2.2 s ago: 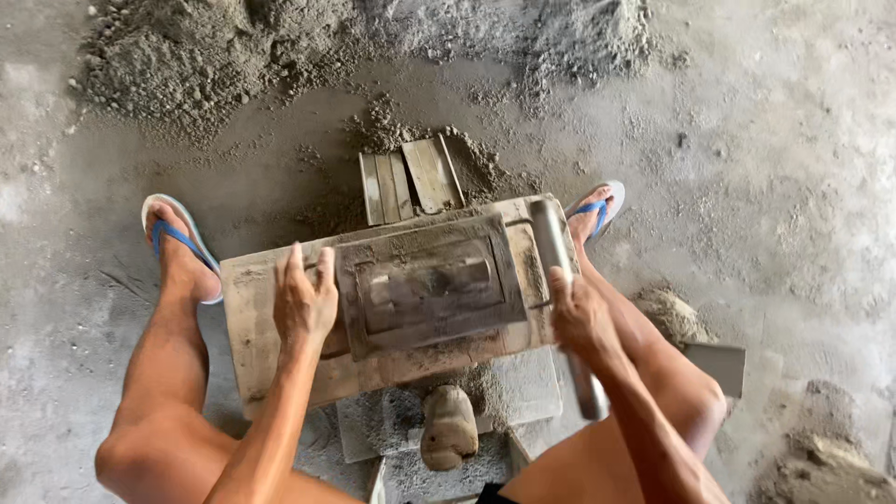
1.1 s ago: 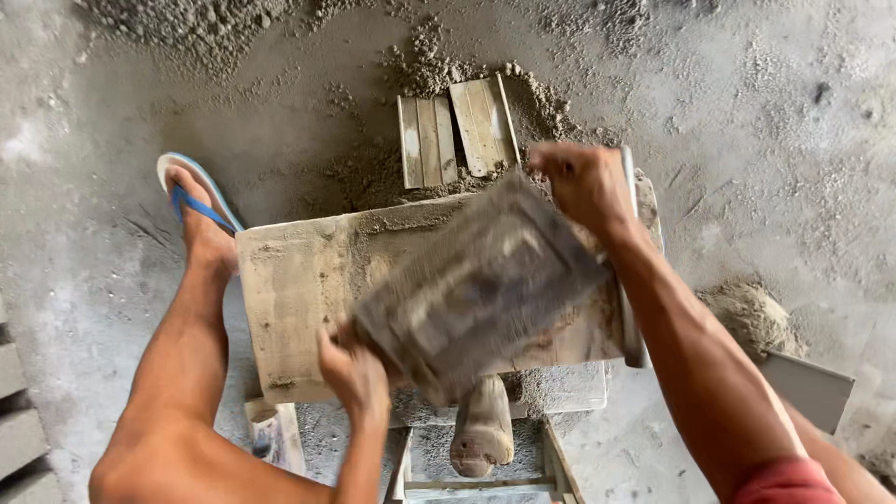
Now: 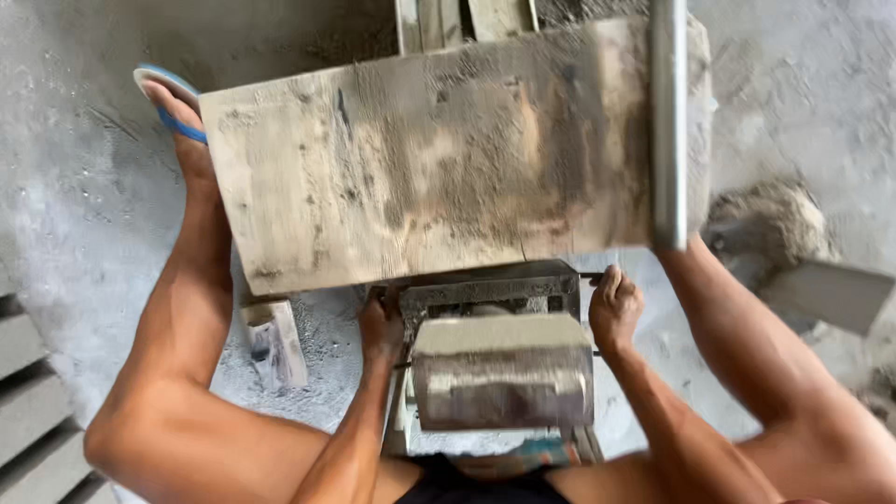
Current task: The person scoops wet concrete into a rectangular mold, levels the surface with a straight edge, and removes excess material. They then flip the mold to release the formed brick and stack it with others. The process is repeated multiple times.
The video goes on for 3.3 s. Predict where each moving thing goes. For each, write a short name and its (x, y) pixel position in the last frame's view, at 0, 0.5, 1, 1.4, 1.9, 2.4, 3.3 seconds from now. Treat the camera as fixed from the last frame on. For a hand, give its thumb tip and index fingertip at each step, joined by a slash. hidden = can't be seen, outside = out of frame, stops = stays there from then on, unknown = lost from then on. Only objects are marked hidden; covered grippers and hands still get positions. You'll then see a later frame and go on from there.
rectangular metal mold with handles: (490, 305) (482, 284) stops
dark press plate with block handle: (501, 388) (493, 364) (507, 388) (494, 348) (218, 179) (100, 203) (100, 203)
fresh concrete brick: (501, 350) (476, 341) (476, 341) (476, 341) (476, 341) (476, 341) (302, 220)
left hand: (389, 285)/(393, 300) (382, 312)/(387, 317) (539, 423)/(520, 374) (487, 365)/(454, 312) (275, 195)/(241, 194) (261, 275)/(317, 269) outside/(32, 220)
right hand: (612, 275)/(613, 269) (620, 283)/(611, 266) (594, 440)/(610, 379) (540, 376)/(552, 305) (261, 160)/(222, 110) (560, 205)/(560, 201) outside/(394, 68)

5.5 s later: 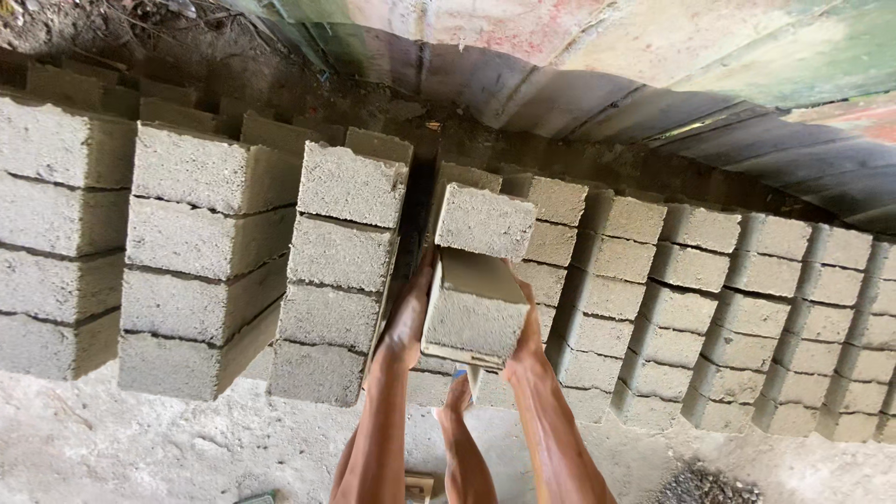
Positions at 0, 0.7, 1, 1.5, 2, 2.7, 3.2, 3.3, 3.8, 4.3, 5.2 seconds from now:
black rectangular base plate: (462, 356) (463, 323) (468, 317) outside outside outside outside outside outside outside outside
fresh concrete brick: (476, 308) (473, 285) (478, 280) (455, 276) (455, 276) hidden hidden hidden hidden hidden hidden
left hand: (430, 287)/(428, 255) (428, 235)/(418, 236) (409, 249)/(417, 253) (367, 481)/(398, 431) outside outside outside outside outside outside outside
right hand: (516, 301)/(515, 266) (514, 280)/(505, 255) (506, 294)/(493, 273) (496, 484)/(473, 444) outside outside outside outside outside outside outside

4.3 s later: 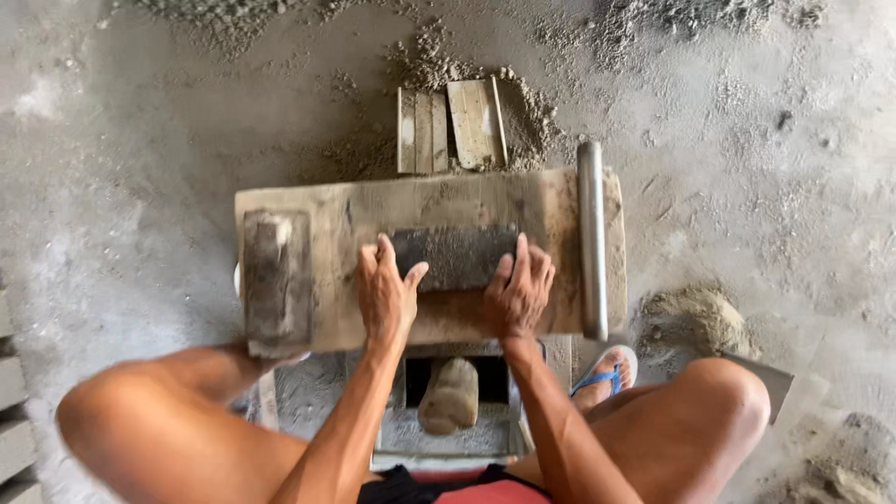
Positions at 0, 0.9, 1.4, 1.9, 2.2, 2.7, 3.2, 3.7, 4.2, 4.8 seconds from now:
rectangular metal mold with handles: (455, 381) (457, 369) (468, 418) (463, 251) stops
ribbed flat scoop panel: (423, 130) (423, 130) (423, 130) (423, 130) (423, 130) (427, 122) (445, 53) (350, 150) (363, 147) (387, 136)
flat scoop panel with raised edge: (477, 123) (477, 123) (477, 123) (477, 123) (477, 123) (478, 120) (539, 57) (536, 153) (515, 139) (470, 138)
left hand: (423, 268)/(380, 242) (370, 356)/(366, 363) (331, 392)/(349, 418) (322, 236)/(343, 260) (320, 161)/(328, 181) (416, 117)/(406, 131) (422, 71)/(424, 67) (340, 164)/(338, 165) (352, 151)/(352, 174) (388, 160)/(382, 142)
right hand: (512, 260)/(526, 236) (538, 361)/(550, 349) (592, 388)/(586, 403) (596, 225)/(578, 224) (598, 144)/(592, 148) (483, 120)/(498, 117) (552, 74)/(558, 75) (556, 178)/(558, 169) (552, 143)/(557, 146) (475, 149)/(468, 168)

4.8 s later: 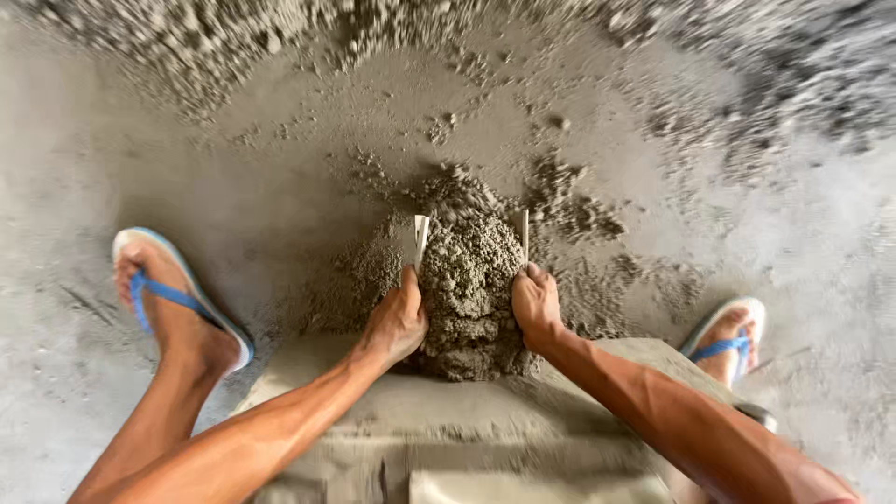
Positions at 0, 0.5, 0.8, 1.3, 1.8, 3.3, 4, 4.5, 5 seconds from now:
ribbed flat scoop panel: (419, 266) (477, 370) (495, 476) outside outside outside outside (419, 184) (500, 203)
flat scoop panel with raised edge: (525, 259) (678, 348) outside outside outside outside outside (675, 247) (533, 234)
left hand: (419, 312)/(411, 272) (457, 416)/(468, 393) outside outside outside outside outside (410, 240)/(402, 214) (484, 257)/(478, 230)
right hand: (530, 275)/(517, 293) (645, 379)/(618, 360) outside/(710, 494) outside outside outside outside (688, 263)/(690, 254) (531, 248)/(524, 225)

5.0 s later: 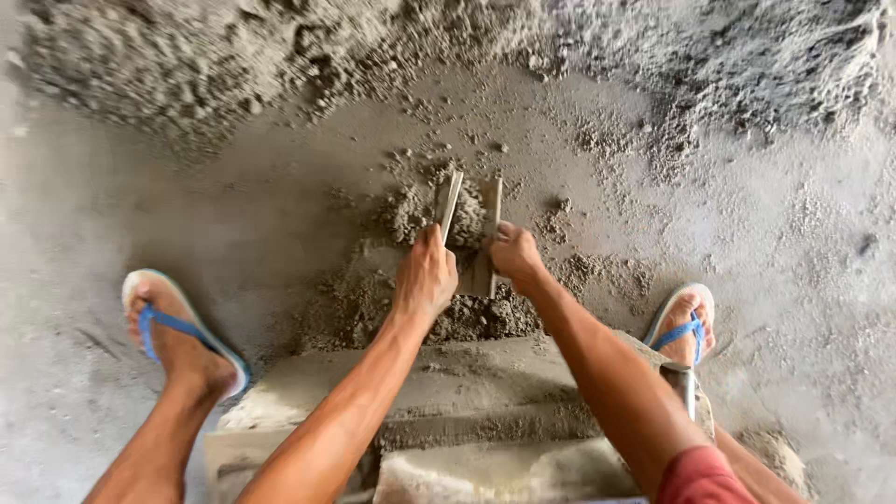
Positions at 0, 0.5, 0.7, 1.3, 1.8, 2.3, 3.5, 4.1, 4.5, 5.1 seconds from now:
ribbed flat scoop panel: (448, 213) (351, 354) (388, 358) (444, 378) (502, 415) (410, 359) (284, 438) (391, 254) stops
flat scoop panel with raised edge: (483, 238) (509, 332) (468, 385) (550, 400) (490, 457) (496, 434) (660, 458) (486, 243) stops
left hand: (439, 259)/(433, 238) outside/(310, 484) outside outside outside outside outside (381, 324)/(374, 324) outside outside
right hand: (483, 251)/(477, 232) (574, 484)/(536, 432) outside outside outside outside outside (622, 321)/(620, 345) outside outside

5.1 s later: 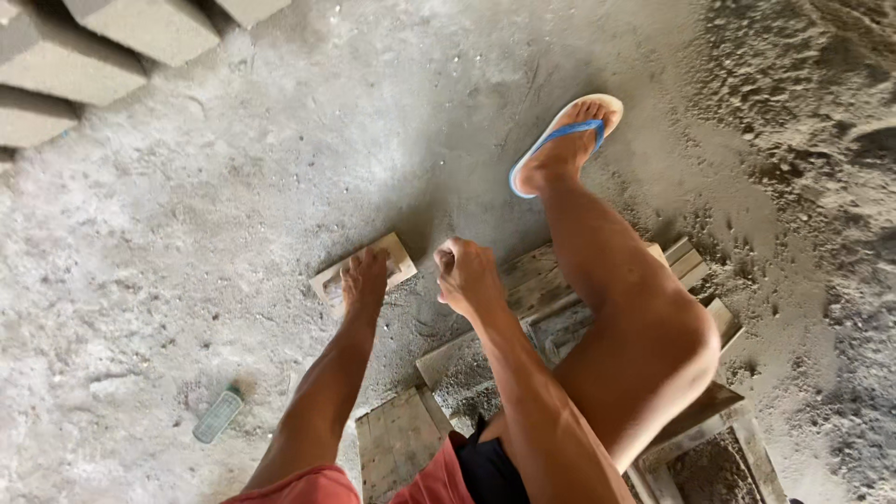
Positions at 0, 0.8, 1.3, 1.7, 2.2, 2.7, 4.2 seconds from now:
light wooden press plate with block handle: (363, 273) outside outside outside outside outside outside
left hand: (388, 271)/(383, 261) outside outside outside outside/(762, 473) (666, 502)/(748, 460) outside/(734, 449)
right hand: (445, 266)/(443, 275) outside outside outside outside outside outside

